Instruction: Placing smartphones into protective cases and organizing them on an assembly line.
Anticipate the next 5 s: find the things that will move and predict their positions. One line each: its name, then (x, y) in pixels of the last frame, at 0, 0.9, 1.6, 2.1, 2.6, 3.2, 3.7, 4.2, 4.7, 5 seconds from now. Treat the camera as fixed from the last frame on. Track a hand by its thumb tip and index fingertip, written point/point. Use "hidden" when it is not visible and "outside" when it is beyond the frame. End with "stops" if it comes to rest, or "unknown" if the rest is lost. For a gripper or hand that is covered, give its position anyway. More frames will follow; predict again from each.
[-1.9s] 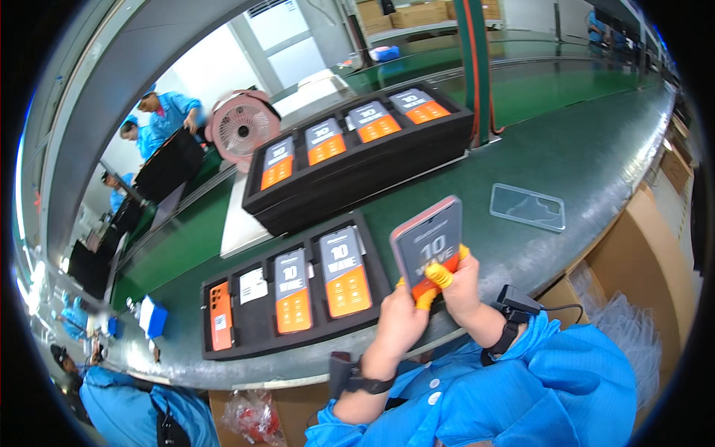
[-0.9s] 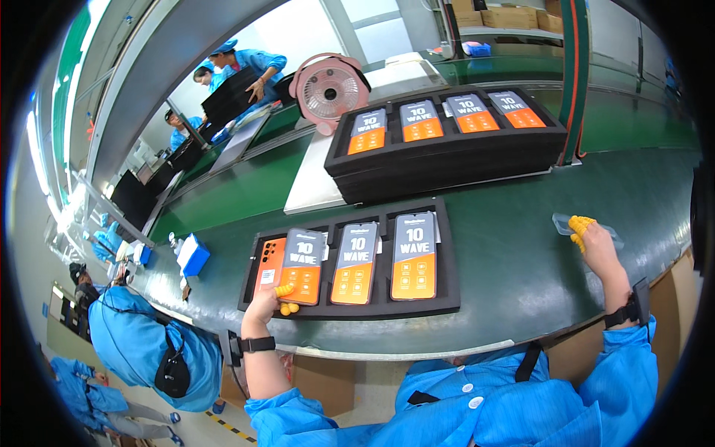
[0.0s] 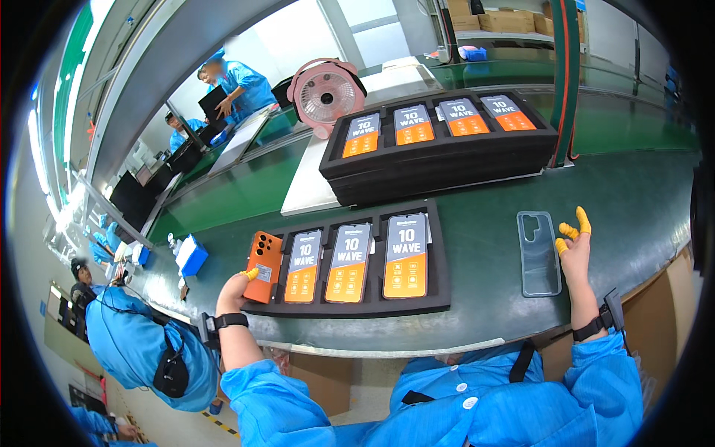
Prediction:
orange smartphone with screen label: (264, 267) (462, 247) (521, 301) (536, 280) (511, 258) (509, 259) (492, 266) (488, 261) (493, 272) (487, 268)
clear phone case: (538, 254) (504, 292) (527, 284) hidden hidden hidden hidden hidden hidden hidden
left hand: (255, 269)/(258, 271) (411, 252)/(413, 235) (477, 299)/(475, 268) (473, 305)/(470, 264) (449, 284)/(430, 252) (451, 280)/(438, 258) (450, 277)/(434, 251) (447, 270)/(433, 247) (475, 300)/(469, 283) (467, 301)/(461, 289)
right hand: (553, 240)/(573, 210) (519, 304)/(527, 278) (516, 298)/(521, 286) (501, 314)/(505, 248) (461, 285)/(502, 225) (469, 297)/(497, 225) (480, 289)/(497, 252) (488, 275)/(507, 254) (507, 297)/(514, 273) (510, 291)/(515, 264)

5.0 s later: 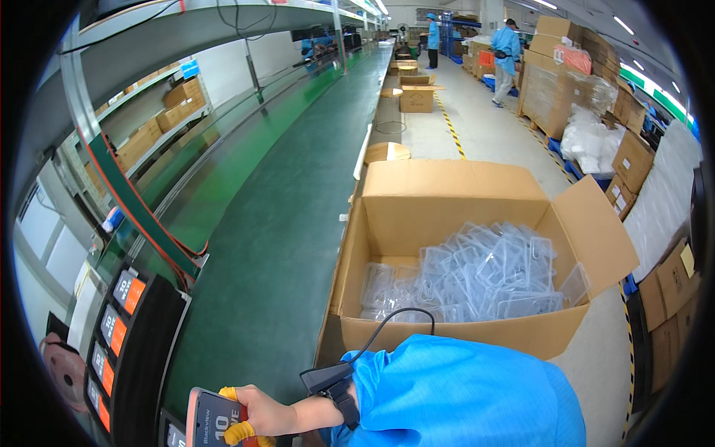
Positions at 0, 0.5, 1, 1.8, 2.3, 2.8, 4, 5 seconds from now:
orange smartphone with screen label: (220, 422) (235, 406) (195, 429) hidden hidden hidden hidden hidden
left hand: (261, 431)/(250, 427) (271, 421)/(254, 417) outside unknown
right hand: (227, 440)/(217, 413) (233, 424)/(220, 399) (209, 429)/(194, 401) (299, 343)/(286, 328) (439, 279)/(437, 249) (433, 293)/(430, 257) (387, 277)/(400, 268) (384, 293)/(395, 288)

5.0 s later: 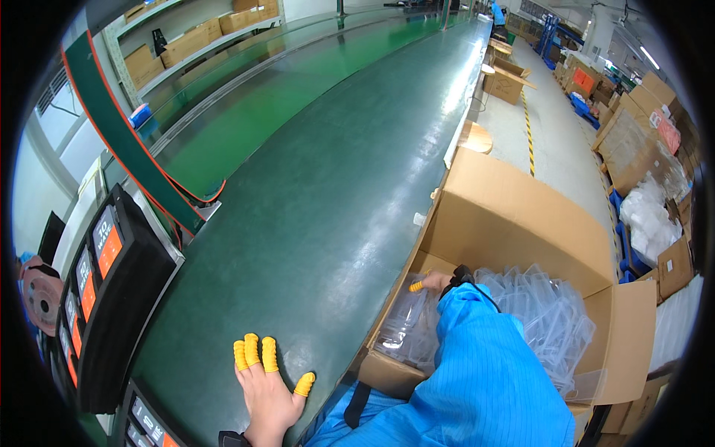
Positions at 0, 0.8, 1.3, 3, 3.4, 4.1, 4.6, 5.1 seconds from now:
bunch of clear phone cases: (409, 313) (427, 297) (354, 265) (263, 274) (256, 279) (278, 298) (270, 315) (220, 294)
left hand: (307, 375)/(266, 342) (301, 356)/(272, 328) (306, 352)/(278, 323) (305, 357)/(278, 332) (299, 363)/(284, 342) (280, 349)/(271, 342) (238, 358)/(229, 357) (240, 365)/(232, 365)
right hand: (410, 289)/(422, 286) (432, 280)/(437, 254) (363, 224)/(314, 178) (258, 237)/(238, 197) (231, 266)/(191, 234) (252, 294)/(235, 252) (238, 292)/(243, 241) (207, 288)/(195, 244)

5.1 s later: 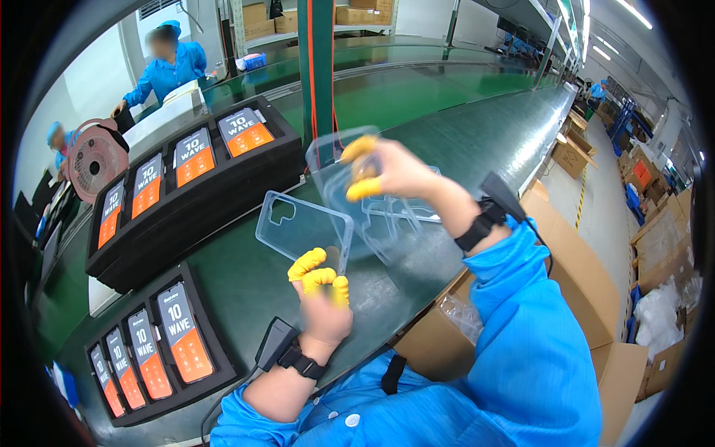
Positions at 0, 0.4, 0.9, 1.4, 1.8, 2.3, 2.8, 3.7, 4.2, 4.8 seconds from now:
bunch of clear phone cases: (360, 207) (376, 228) (390, 205) stops
left hand: (342, 274)/(332, 272) (367, 287)/(358, 286) (389, 297)/(362, 254) (409, 261)/(382, 221) (393, 293)/(376, 252) (386, 299)/(378, 255) (389, 300)/(377, 254) (393, 295)/(382, 253) (395, 290)/(383, 252) (392, 290)/(384, 251)
right hand: (350, 198)/(347, 166) (431, 248)/(404, 247) (420, 200)/(423, 184) (437, 153)/(440, 155) (419, 191)/(420, 177) (471, 236)/(484, 214) (462, 338)/(469, 303) (465, 340)/(466, 317) (471, 341)/(474, 324) (477, 335)/(476, 327)

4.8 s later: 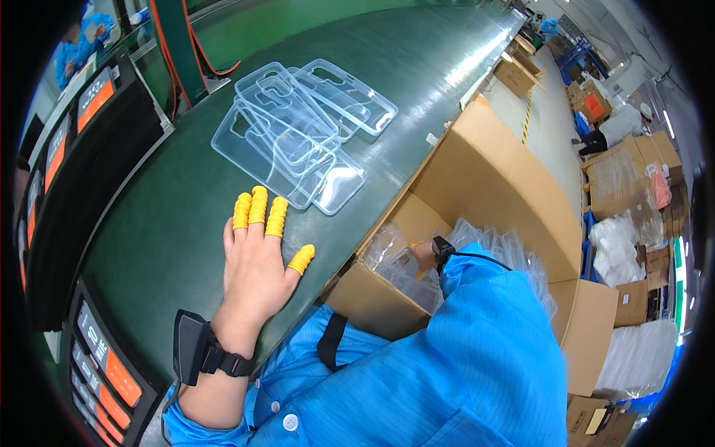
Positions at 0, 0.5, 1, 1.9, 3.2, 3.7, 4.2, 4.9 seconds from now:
bunch of clear phone cases: (411, 268) (427, 268) (439, 190) (316, 109) (327, 100) stops
left hand: (297, 247)/(276, 199) (296, 242)/(277, 197) (300, 236)/(277, 194) (279, 218)/(254, 194) (256, 201)/(225, 169) (262, 201)/(228, 170) (268, 210)/(239, 172) (274, 212)/(251, 176)
right hand: (424, 266)/(421, 256) (428, 258)/(425, 249) (462, 183)/(446, 133) (285, 56)/(285, 35) (279, 174)/(265, 147) (285, 37)/(284, 19) (290, 105)/(292, 58) outside

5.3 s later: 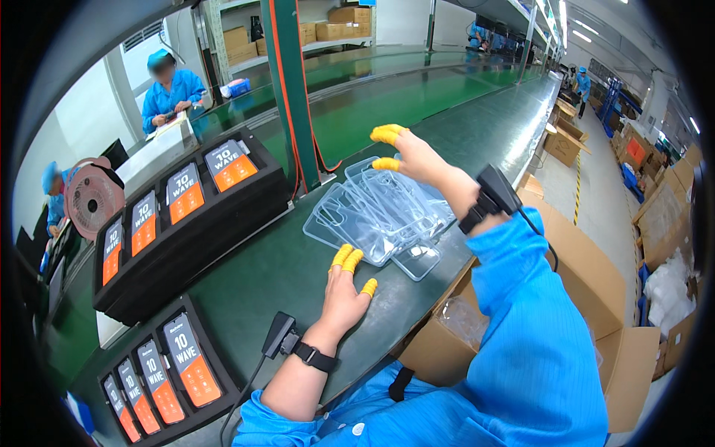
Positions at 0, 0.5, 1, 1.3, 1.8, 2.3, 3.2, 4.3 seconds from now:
bunch of clear phone cases: hidden (463, 317) (463, 317) (457, 319) (453, 324) (456, 319) (555, 227) (400, 178)
left hand: (371, 280)/(357, 248) (357, 277)/(345, 240) (345, 288)/(336, 269) (346, 289)/(340, 269) (356, 286)/(351, 271) (358, 287)/(356, 275) (366, 285)/(363, 275) (383, 291)/(378, 279)
right hand: (378, 163)/(378, 133) (484, 296)/(494, 287) (453, 315)/(470, 298) (448, 316)/(467, 307) (453, 317)/(455, 316) (453, 315)/(449, 318) (512, 230)/(515, 218) (401, 188)/(408, 159)

